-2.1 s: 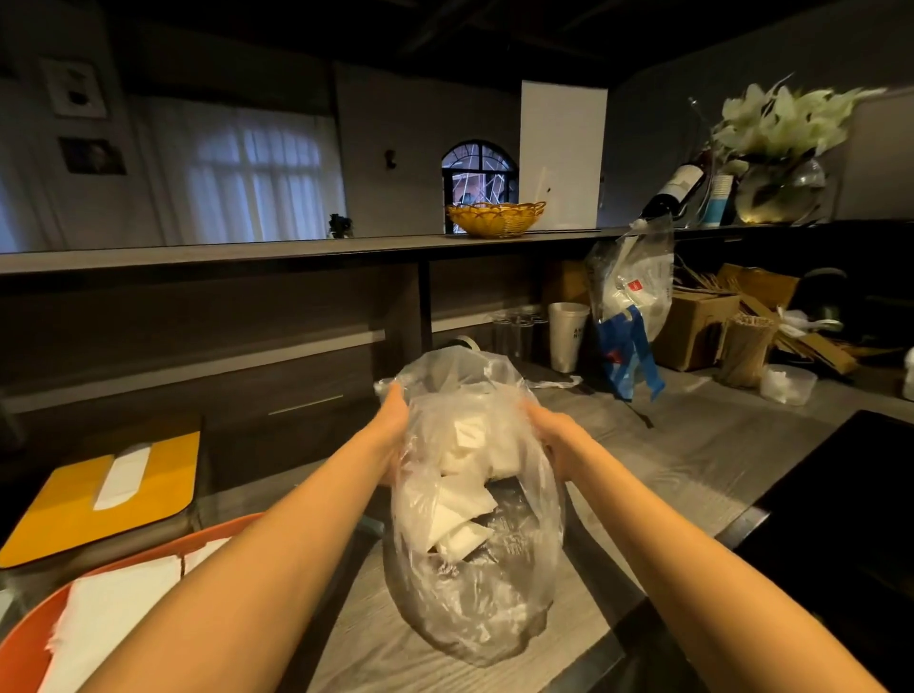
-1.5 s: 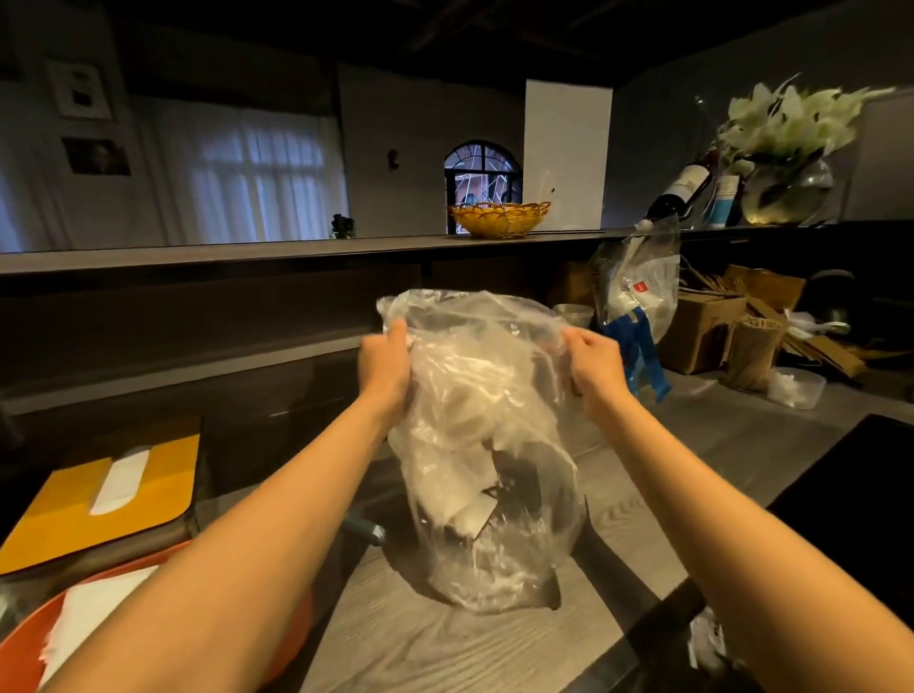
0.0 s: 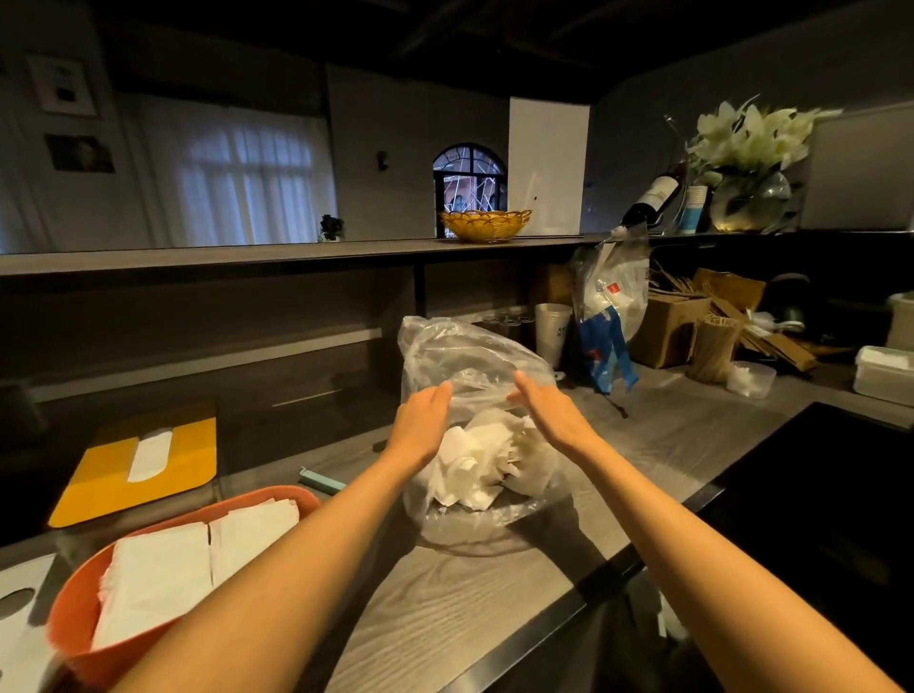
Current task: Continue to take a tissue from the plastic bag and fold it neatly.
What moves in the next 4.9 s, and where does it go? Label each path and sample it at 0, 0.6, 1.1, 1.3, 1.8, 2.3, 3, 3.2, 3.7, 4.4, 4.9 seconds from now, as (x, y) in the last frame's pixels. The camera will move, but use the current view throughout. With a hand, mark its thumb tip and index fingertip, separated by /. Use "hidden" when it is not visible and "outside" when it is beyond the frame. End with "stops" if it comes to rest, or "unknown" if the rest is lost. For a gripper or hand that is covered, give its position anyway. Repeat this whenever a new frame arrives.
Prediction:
clear plastic bag of tissues: (480, 432) (457, 433) (458, 437) (452, 431) stops
stack of white tissues: hidden (436, 464) (462, 427) (462, 456) (471, 475) (477, 456) (473, 453) (468, 465) (455, 458) (431, 479) (410, 515)
left hand: (444, 380)/(457, 411) (388, 381)/(405, 407) (399, 374)/(418, 391) (436, 399)/(464, 421) (434, 468)/(445, 470) (439, 474)/(445, 471) (438, 467)/(443, 473) (433, 463)/(426, 469) (407, 452)/(411, 457) (421, 475)/(432, 478) (402, 535)/(412, 526)
right hand: (513, 373)/(503, 399) (427, 484)/(433, 457) (457, 394)/(458, 394) (459, 400)/(453, 411) (483, 430)/(499, 441) (502, 407)/(508, 413) (497, 393)/(505, 398) (499, 383)/(504, 381) (467, 383)/(461, 394) (462, 391)/(438, 426) (447, 424)/(443, 424)

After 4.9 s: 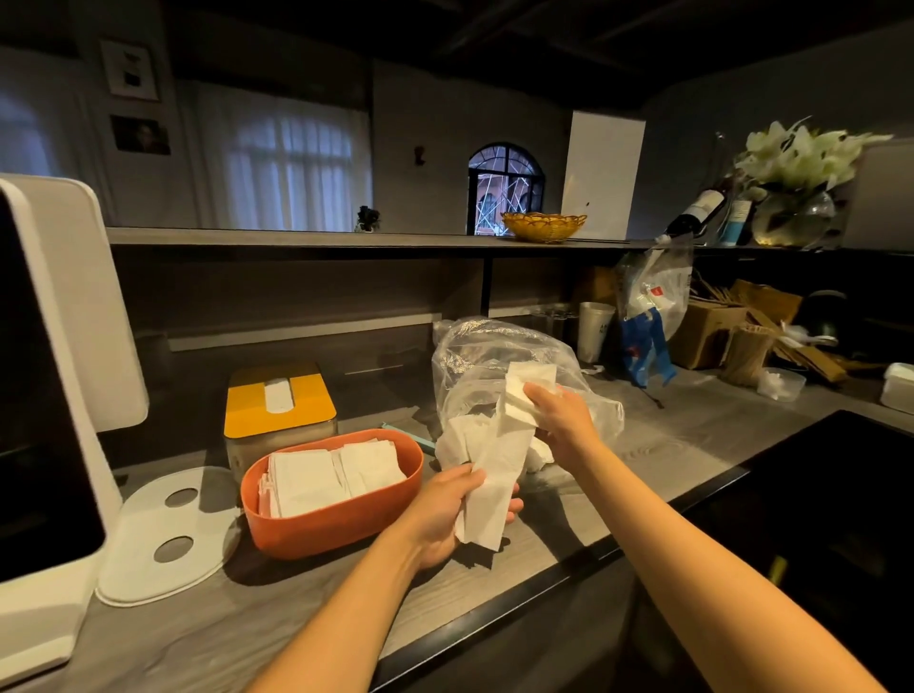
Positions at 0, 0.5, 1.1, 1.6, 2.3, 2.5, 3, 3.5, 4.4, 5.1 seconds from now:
stack of white tissues: (493, 457) (479, 457) (481, 469) (481, 473) (485, 471) (493, 472) (493, 469) (489, 475) (495, 485) (483, 479)
left hand: (490, 469)/(496, 464) (445, 439)/(478, 446) (469, 463)/(481, 449) (471, 460)/(477, 452) (444, 440)/(484, 440) (448, 439)/(485, 442) (455, 444)/(492, 458) (448, 440)/(486, 452) (472, 445)/(483, 445) (494, 464)/(505, 461)
right hand: (523, 389)/(520, 389) (492, 412)/(492, 422) (496, 432)/(495, 433) (526, 420)/(525, 409) (469, 478)/(467, 472) (480, 456)/(474, 452) (487, 449)/(483, 444) (497, 435)/(489, 429) (485, 457)/(488, 456) (499, 428)/(496, 419)

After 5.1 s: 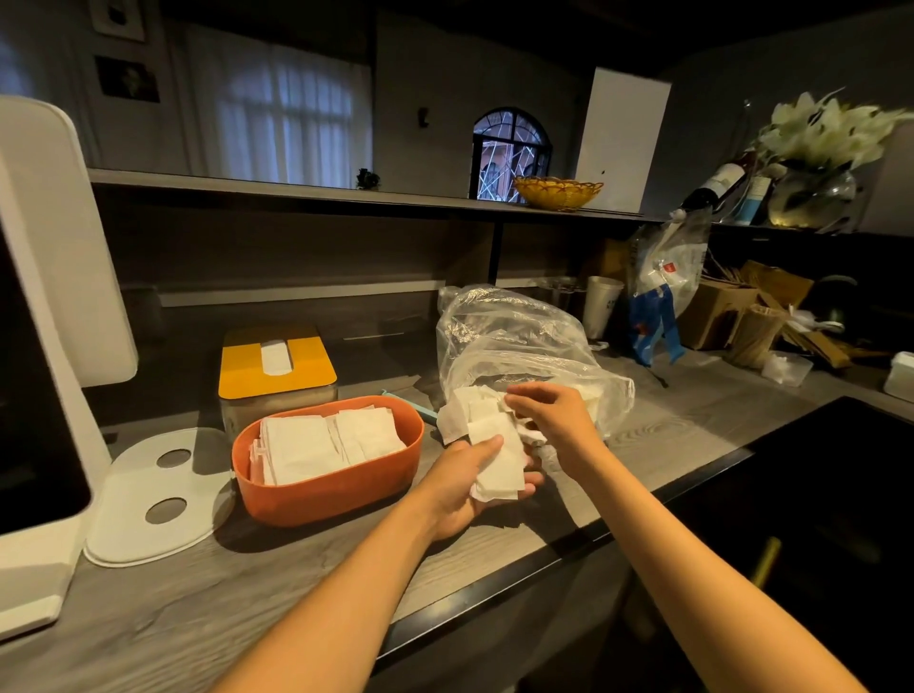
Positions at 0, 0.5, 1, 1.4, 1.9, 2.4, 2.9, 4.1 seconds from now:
stack of white tissues: (488, 450) (470, 442) (471, 445) (472, 445) (478, 446) (483, 448) (486, 451) (469, 450)
white tissue: hidden hidden (522, 414) (536, 413) (486, 431) (493, 427) (486, 448) hidden
left hand: (501, 436)/(512, 433) (464, 427)/(486, 426) (464, 428)/(491, 429) (468, 428)/(492, 431) (458, 407)/(498, 416) (452, 406)/(498, 416) (494, 438)/(503, 430) (460, 423)/(473, 427)
right hand: (507, 399)/(505, 390) (511, 421)/(505, 419) (516, 411)/(527, 399) (535, 384)/(529, 388) (478, 408)/(489, 408) (473, 398)/(474, 391) (489, 410)/(480, 396) (519, 371)/(518, 346)

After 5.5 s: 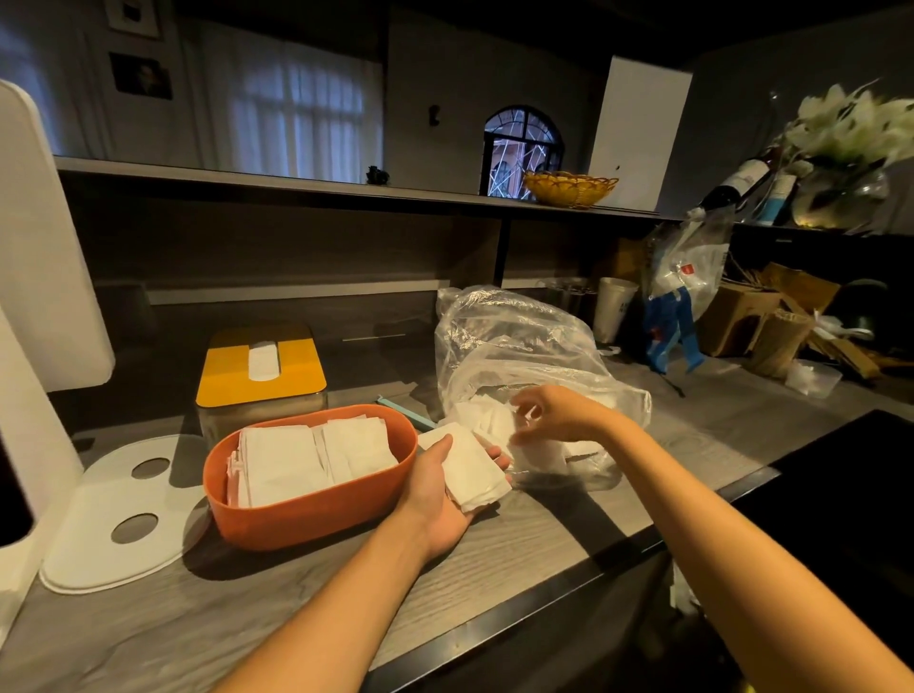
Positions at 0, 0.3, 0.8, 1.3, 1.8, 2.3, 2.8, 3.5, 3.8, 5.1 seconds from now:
stack of white tissues: (468, 466) (467, 464) (469, 465) (469, 468) (470, 467) (470, 474) (473, 471) (481, 474) (498, 480) (454, 517)
bunch of white tissues: hidden (512, 428) (521, 433) (543, 356) (537, 386) (499, 440) (538, 398) (509, 451) (516, 464) hidden
left hand: (452, 436)/(483, 444) (452, 436)/(479, 441) (451, 436)/(481, 442) (455, 428)/(473, 435) (455, 438)/(487, 442) (425, 416)/(488, 422) (459, 433)/(476, 436) (494, 450)/(499, 435) (483, 441)/(505, 440) (449, 499)/(457, 487)
right hand: (511, 437)/(510, 408) (516, 450)/(524, 425) (531, 461)/(533, 446) (535, 351)/(541, 356) (532, 384)/(535, 370) (497, 421)/(504, 416) (534, 391)/(537, 383) (505, 423)/(498, 431) (529, 415)/(524, 426) (502, 450)/(519, 428)

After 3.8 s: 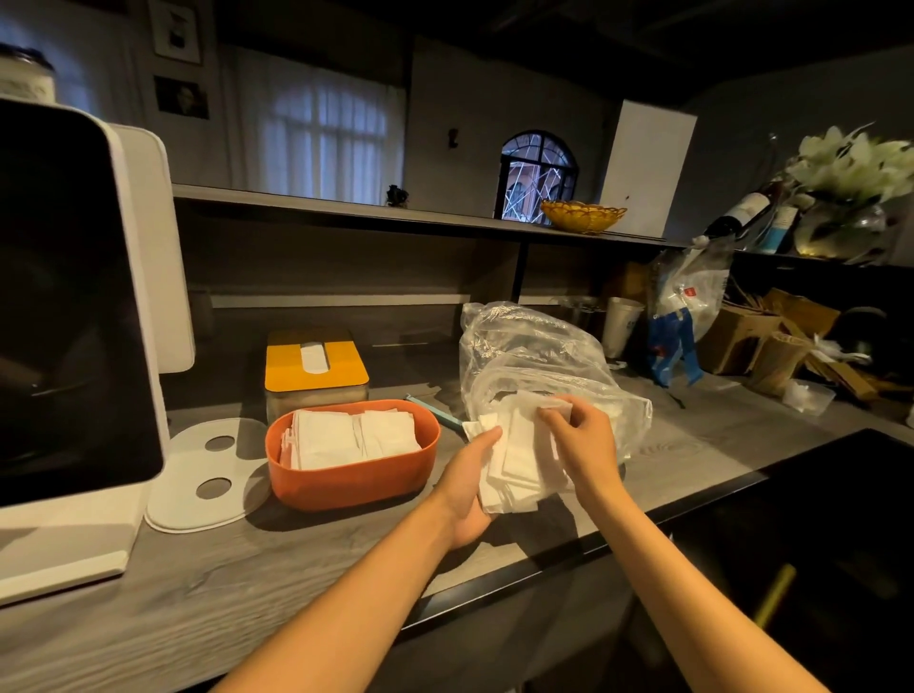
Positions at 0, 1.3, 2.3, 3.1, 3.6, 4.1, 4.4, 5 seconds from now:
stack of white tissues: (514, 462) (476, 494) (472, 486) (446, 482) (450, 490) (470, 492) (476, 491) (462, 489)
white tissue: hidden (516, 430) (499, 487) (504, 436) (496, 480) (492, 484) (490, 481) (466, 486)
left hand: (502, 428)/(521, 429) (472, 477)/(478, 470) (467, 464)/(473, 460) (447, 455)/(461, 456) (446, 456)/(457, 453) (467, 460)/(469, 458) (469, 453)/(476, 455) (462, 466)/(464, 456)
right hand: (542, 409)/(537, 418) (516, 445)/(531, 427) (496, 482)/(500, 458) (521, 418)/(520, 422) (499, 448)/(497, 453) (492, 448)/(486, 446) (490, 465)/(514, 476) (492, 441)/(485, 440)

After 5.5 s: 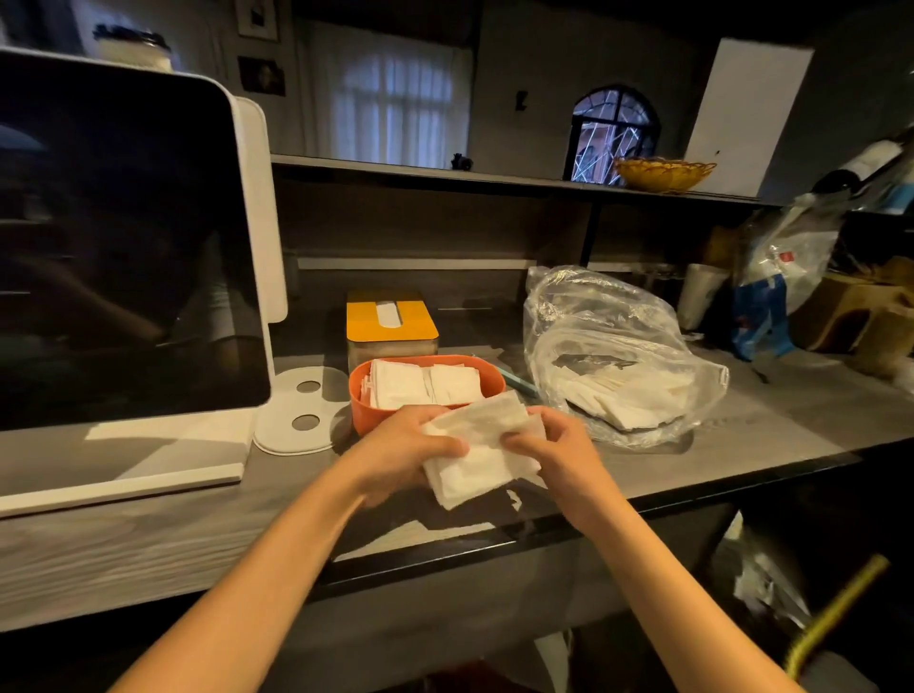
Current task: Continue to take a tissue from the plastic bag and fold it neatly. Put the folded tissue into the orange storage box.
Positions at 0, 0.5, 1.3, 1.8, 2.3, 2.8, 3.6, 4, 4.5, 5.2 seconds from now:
stack of white tissues: (483, 449) (464, 456) (448, 391) (396, 369) (398, 380) stops
crumpled white tissues: hidden hidden hidden hidden hidden hidden (595, 393) (571, 380) (598, 323) (566, 380)
left hand: (470, 442)/(477, 419) (465, 456)/(461, 396) (432, 397)/(435, 367) (377, 389)/(367, 365) (375, 319)/(381, 354) (383, 311)/(385, 340) (581, 348)/(601, 352) (543, 353)/(558, 357) (573, 340)/(560, 347) (554, 367)/(558, 368)
right hand: (497, 440)/(498, 419) (463, 467)/(466, 400) (467, 381)/(467, 347) (397, 358)/(413, 336) (406, 316)/(408, 325) (411, 314)/(406, 349) (610, 375)/(610, 367) (572, 387)/(584, 387) (614, 318)/(608, 319) (617, 341)/(586, 369)

